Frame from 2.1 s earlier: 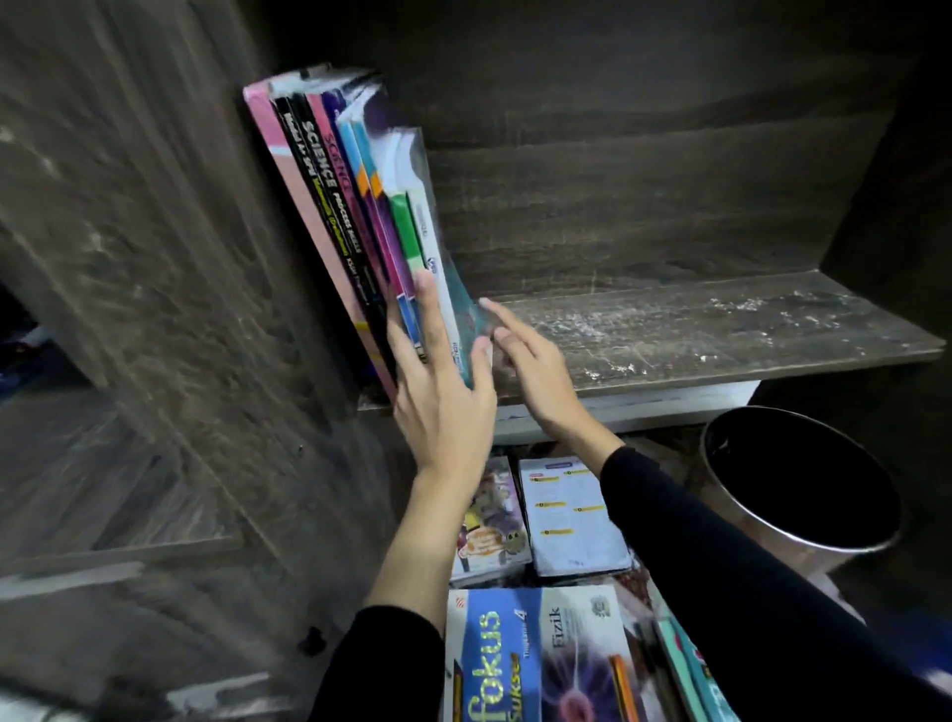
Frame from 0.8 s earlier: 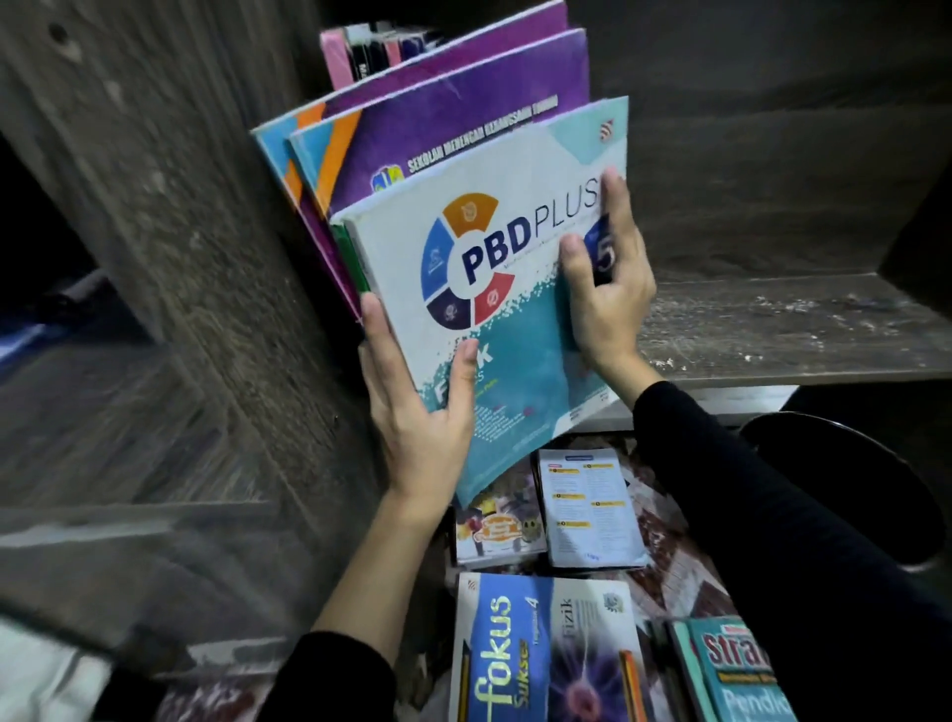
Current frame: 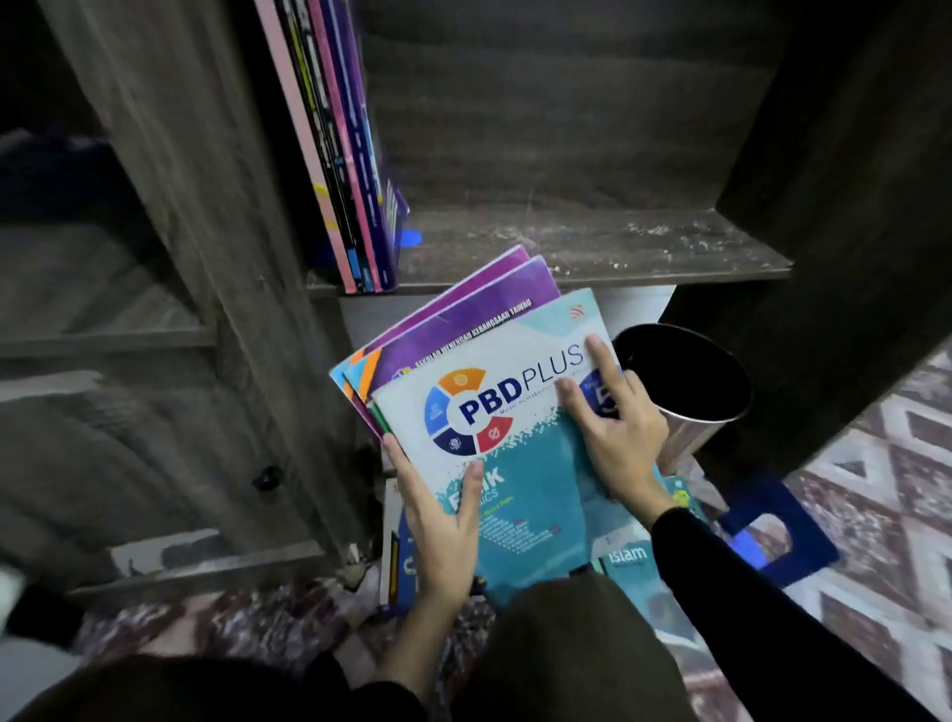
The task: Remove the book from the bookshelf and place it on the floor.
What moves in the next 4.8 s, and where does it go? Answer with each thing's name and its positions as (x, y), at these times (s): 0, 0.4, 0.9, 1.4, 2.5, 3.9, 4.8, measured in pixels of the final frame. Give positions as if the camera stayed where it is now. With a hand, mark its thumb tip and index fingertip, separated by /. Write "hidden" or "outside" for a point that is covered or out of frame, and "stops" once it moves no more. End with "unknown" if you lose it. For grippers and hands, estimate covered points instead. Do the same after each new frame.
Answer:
book stack with white and teal PBD Plus cover: (498, 439) (481, 512) (473, 555) (466, 564) (468, 523) stops
book stack with purple Buku Nota cover: (357, 149) (357, 149) (357, 149) (357, 149) (357, 149) (371, 97) (355, 73)
book stack with black Science cover: (312, 149) (312, 149) (312, 149) (312, 149) (312, 149) (293, 77) outside
left hand: (481, 461)/(391, 426) (463, 515)/(386, 503) (453, 550)/(434, 491) (446, 560)/(413, 512) (411, 331)/(418, 322) (326, 153)/(332, 181) (409, 169)/(326, 104)
right hand: (566, 377)/(593, 332) (498, 447)/(505, 415) (454, 482)/(450, 455) (434, 499)/(418, 478) (476, 341)/(476, 342) (368, 217)/(388, 160) (419, 205)/(417, 175)

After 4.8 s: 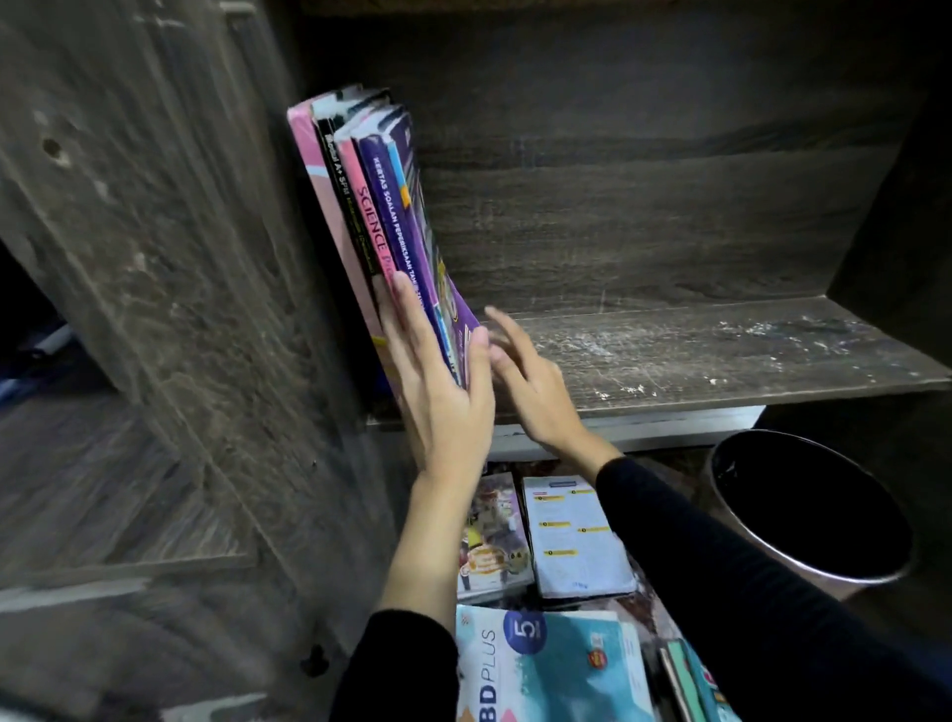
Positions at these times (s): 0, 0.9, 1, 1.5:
book stack with purple Buku Nota cover: (416, 260) (417, 281) (425, 282) (454, 279)
left hand: (475, 325)/(388, 275) (432, 346)/(365, 307) (438, 348)/(371, 308) (453, 343)/(380, 298)
right hand: (486, 346)/(483, 309) (470, 263)/(481, 225) (476, 262)/(487, 223) (519, 248)/(535, 205)

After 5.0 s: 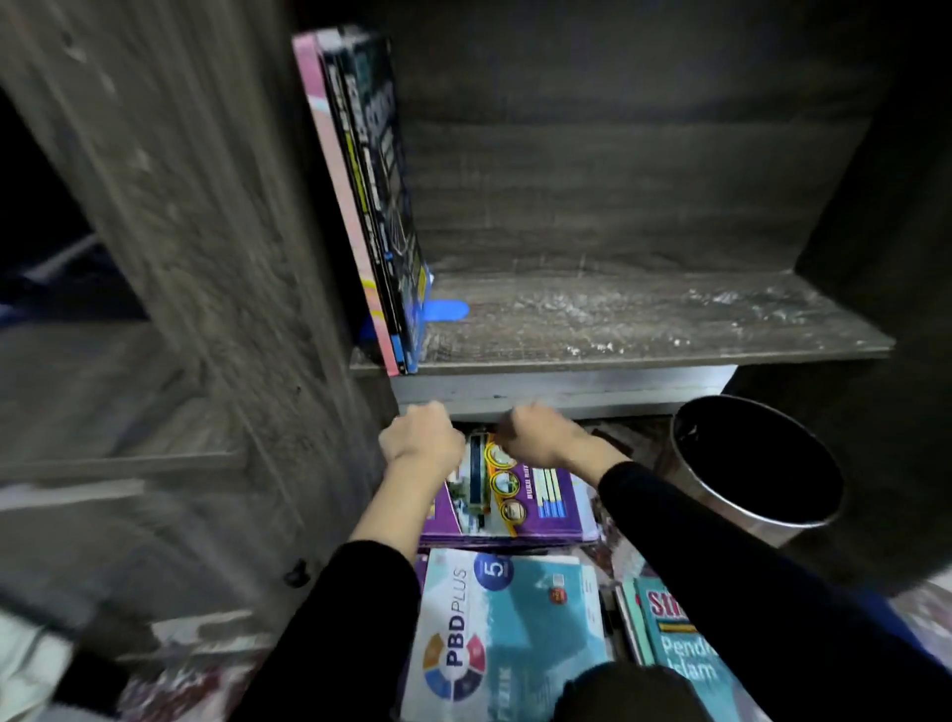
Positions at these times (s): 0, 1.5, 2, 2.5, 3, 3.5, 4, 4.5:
book stack with black Science cover: (369, 201) (398, 175) (470, 175) (578, 329) (600, 549) (536, 546) (461, 530) (470, 525)
left hand: (441, 425)/(433, 416) (417, 234)/(365, 190) (449, 211)/(383, 128) (521, 349)/(450, 269) (540, 533)/(499, 461) (483, 515)/(459, 471) (413, 513)/(390, 489) (427, 503)/(429, 496)
right hand: (506, 435)/(509, 443) (428, 203)/(430, 185) (520, 206)/(541, 163) (647, 332)/(707, 281) (659, 556)/(703, 512) (577, 541)/(614, 516) (491, 539)/(515, 498) (507, 533)/(516, 520)

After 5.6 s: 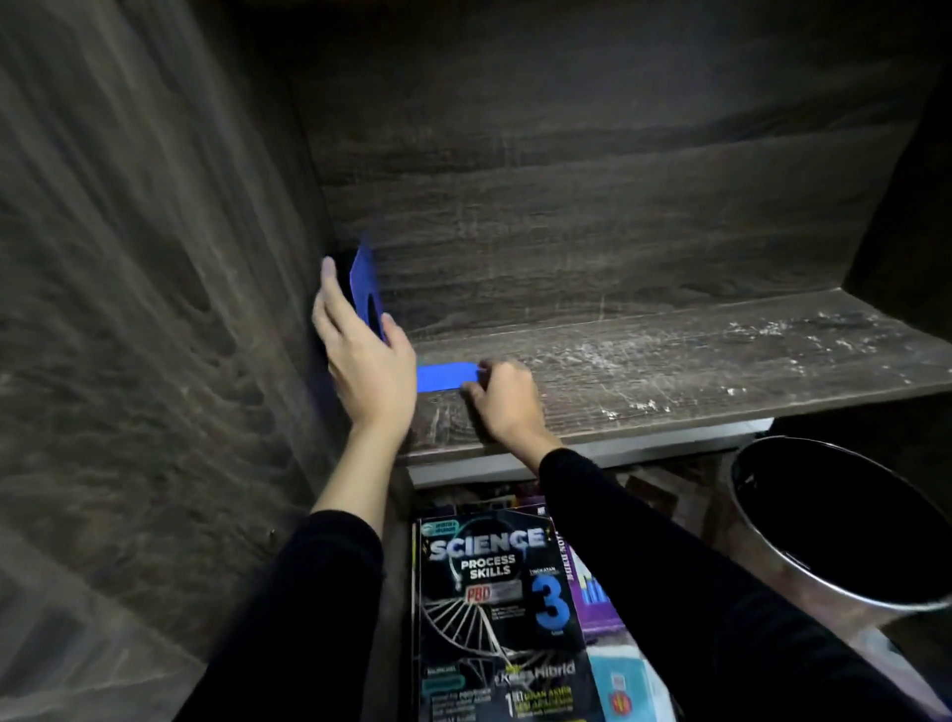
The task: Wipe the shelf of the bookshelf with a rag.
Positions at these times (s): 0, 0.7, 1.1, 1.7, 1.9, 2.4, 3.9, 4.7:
blue metal bookend: (379, 327) (416, 347) (540, 385) outside outside outside outside outside
left hand: (382, 317)/(327, 263) (402, 327)/(373, 275) (553, 360)/(533, 251) outside outside outside outside outside
right hand: (468, 379)/(481, 368) (512, 375)/(526, 353) (650, 435)/(665, 406) outside outside outside outside outside

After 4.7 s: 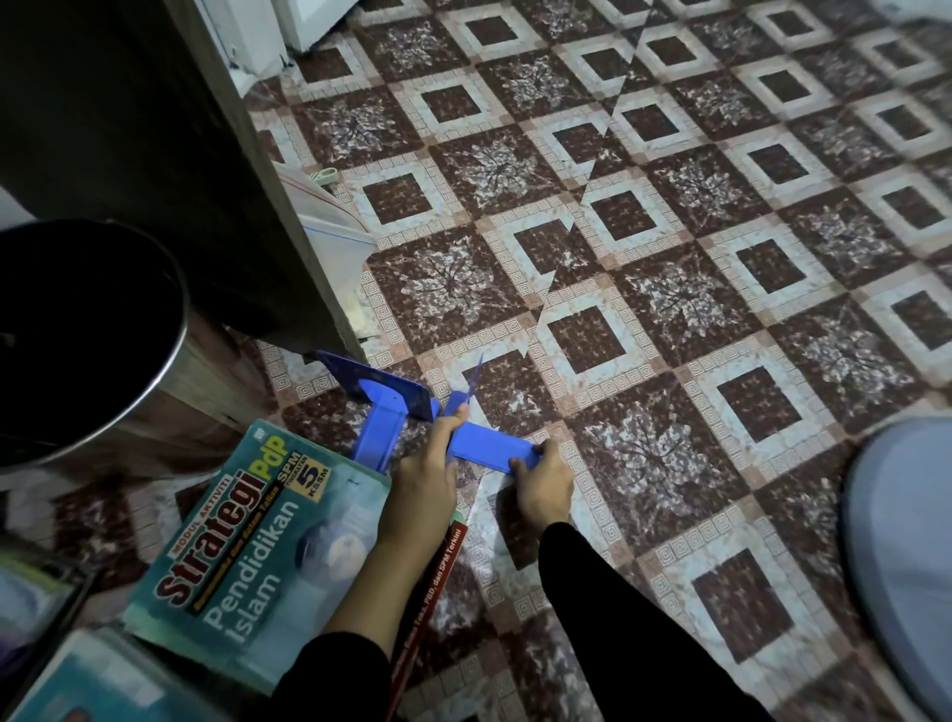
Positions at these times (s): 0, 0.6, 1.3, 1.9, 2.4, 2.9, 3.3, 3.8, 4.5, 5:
left hand: (457, 456)/(466, 402) (432, 514)/(420, 507) (278, 609)/(242, 534) unknown
right hand: (518, 459)/(533, 454) (530, 491)/(536, 481) (453, 524)/(472, 518) unknown

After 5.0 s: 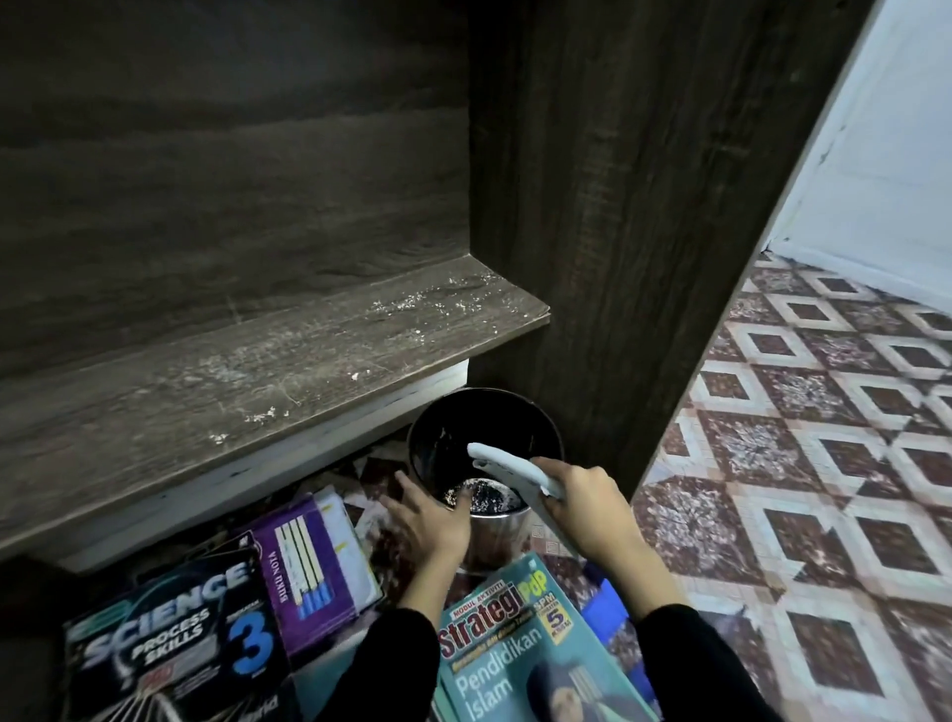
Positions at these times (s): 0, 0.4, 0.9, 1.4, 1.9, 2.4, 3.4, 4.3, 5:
light blue folded rag: (518, 476) (521, 463) (522, 450) (385, 366) (288, 381) (231, 387) (219, 373) (303, 405) (512, 281)
shiny metal bin: (485, 473) (484, 464) (479, 467) (427, 485) (367, 528) (320, 548) (293, 550) (355, 533) (462, 486)
left hand: (467, 490)/(398, 471) (449, 497)/(406, 457) (433, 480)/(398, 447) (374, 473)/(328, 434) (273, 519)/(222, 471) (213, 547)/(154, 503) (172, 563)/(120, 513) (247, 533)/(206, 472) (377, 502)/(352, 429)
right hand: (539, 485)/(521, 452) (544, 477)/(525, 448) (548, 467)/(528, 433) (447, 417)/(422, 360) (316, 406)/(312, 370) (244, 411)/(238, 377) (255, 380)/(254, 353) (363, 412)/(352, 389) (534, 292)/(521, 289)

